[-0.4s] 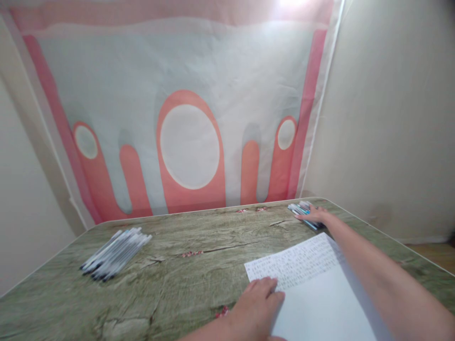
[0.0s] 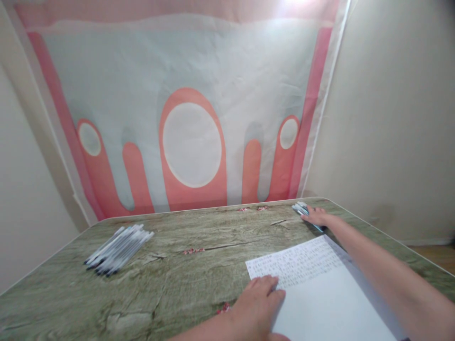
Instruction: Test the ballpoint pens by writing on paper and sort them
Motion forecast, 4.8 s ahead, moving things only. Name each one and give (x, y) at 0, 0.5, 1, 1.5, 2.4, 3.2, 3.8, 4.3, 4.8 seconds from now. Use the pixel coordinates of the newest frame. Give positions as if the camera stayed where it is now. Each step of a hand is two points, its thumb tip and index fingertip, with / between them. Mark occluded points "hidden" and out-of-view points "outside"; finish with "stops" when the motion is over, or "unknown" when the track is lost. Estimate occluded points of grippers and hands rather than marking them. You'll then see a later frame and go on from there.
bundle of ballpoint pens: (309, 215) (310, 215) (309, 216) (246, 249) (141, 244) hidden hidden hidden hidden
left hand: outside/(287, 295) outside/(287, 297) (290, 328)/(283, 285) (251, 235)/(250, 236) (157, 243)/(149, 238) (166, 234)/(147, 231) (167, 244)/(158, 231) (163, 240)/(156, 231) (147, 259)/(125, 245)
right hand: (303, 216)/(308, 207) (314, 223)/(310, 217) (308, 221)/(307, 218) (244, 257)/(239, 245) (235, 265)/(231, 254) (236, 265)/(230, 254) (236, 265)/(230, 256) (236, 269)/(230, 263) (236, 270)/(230, 266)

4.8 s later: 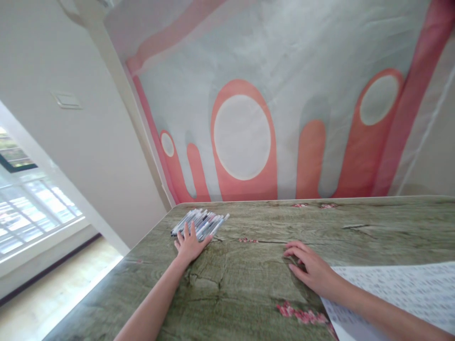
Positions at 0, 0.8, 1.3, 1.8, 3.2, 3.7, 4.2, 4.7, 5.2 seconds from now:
clear-barreled ballpoint pen: hidden hidden hidden hidden (300, 264) (297, 269) (323, 263) (335, 273) (332, 275)
translucent pen cap: hidden hidden hidden hidden hidden hidden (327, 215) (338, 207) (343, 206)
left hand: (209, 236)/(194, 222) (224, 233)/(225, 219) (226, 225)/(225, 218) (228, 224)/(223, 221) (309, 232)/(311, 242) (308, 233)/(311, 240) (338, 280)/(333, 269) (359, 319)/(340, 280) (354, 316)/(337, 282)
right hand: (294, 267)/(286, 261) (295, 267)/(287, 262) (294, 267)/(286, 261) (299, 250)/(293, 248) (310, 229)/(304, 235) (308, 230)/(306, 238) (324, 213)/(325, 216) (338, 206)/(337, 208) (342, 196)/(341, 201)

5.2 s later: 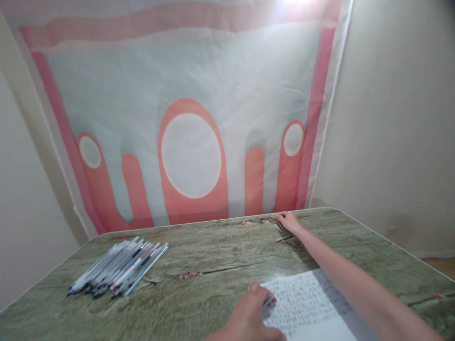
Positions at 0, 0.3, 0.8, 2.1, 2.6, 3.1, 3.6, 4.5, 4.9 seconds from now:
clear-barreled ballpoint pen: (269, 301) (269, 299) (248, 275) (256, 274) (254, 272) (256, 277) (258, 279) stops
left hand: outside/(273, 308) (282, 340)/(275, 307) (257, 252)/(261, 254) (259, 251)/(264, 255) (259, 250)/(263, 256) (260, 253)/(265, 257) stops
right hand: (278, 214)/(278, 218) (279, 208)/(277, 210) (266, 234)/(263, 236) (259, 245)/(262, 249) (259, 244)/(261, 249) (264, 233)/(265, 240) (284, 227)/(284, 229) stops

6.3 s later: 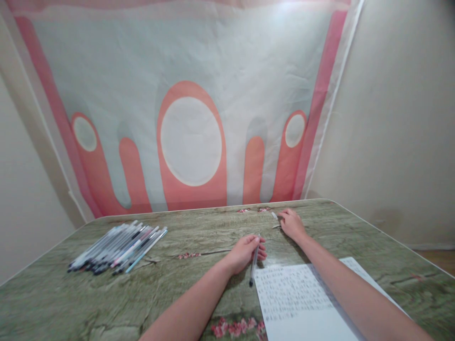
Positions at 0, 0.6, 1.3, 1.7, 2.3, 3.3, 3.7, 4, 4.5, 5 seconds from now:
clear-barreled ballpoint pen: (255, 260) (254, 261) (255, 260) (255, 260) (239, 229) stops
left hand: (260, 238)/(264, 242) (260, 238)/(263, 242) (261, 238)/(264, 242) (259, 237)/(262, 240) (226, 222)/(227, 221) (227, 222)/(225, 224) stops
right hand: (283, 219)/(278, 216) (281, 218)/(274, 216) (276, 218)/(272, 216) (277, 218)/(272, 215) (253, 230)/(251, 240) (254, 231)/(255, 240) (253, 233)/(255, 240) (253, 231)/(255, 241) (252, 234)/(254, 239) (252, 235)/(253, 236)

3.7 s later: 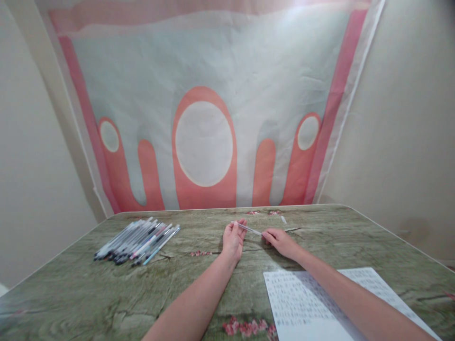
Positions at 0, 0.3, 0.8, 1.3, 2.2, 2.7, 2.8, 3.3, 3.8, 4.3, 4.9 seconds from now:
clear-barreled ballpoint pen: (250, 229) (250, 229) (249, 229) (249, 230) (249, 230) (230, 228) (230, 228) (232, 229) stops
thin ink refill: hidden hidden hidden hidden hidden (258, 233) (263, 233) (277, 222) (291, 227) stops
left hand: (237, 222)/(236, 224) (237, 222)/(236, 224) (237, 222)/(236, 225) (237, 222)/(235, 225) (236, 222)/(234, 225) (216, 222)/(218, 223) (215, 221)/(218, 223) (220, 218)/(223, 223) (222, 218)/(225, 222) stops
right hand: (264, 234)/(266, 242) (264, 233)/(265, 243) (263, 236)/(264, 240) (263, 237)/(263, 237) (265, 236)/(264, 238) (274, 235)/(275, 238) (278, 236)/(280, 238) (284, 232)/(289, 235) (300, 239)/(303, 242) (291, 224)/(291, 227) (285, 224)/(286, 224)

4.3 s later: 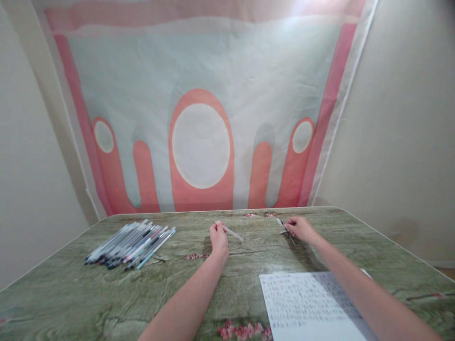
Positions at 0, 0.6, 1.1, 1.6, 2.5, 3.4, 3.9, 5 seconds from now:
clear-barreled ballpoint pen: (230, 232) (230, 232) (232, 232) (241, 230) (257, 228) (287, 229) (288, 230) (289, 232)
right hand: (287, 226)/(287, 229) (281, 226)/(282, 226) (286, 221)/(286, 221) (287, 226)/(288, 228) (264, 236)/(266, 240) (289, 223)/(291, 230) (290, 223)/(292, 232) (297, 218)/(295, 223)

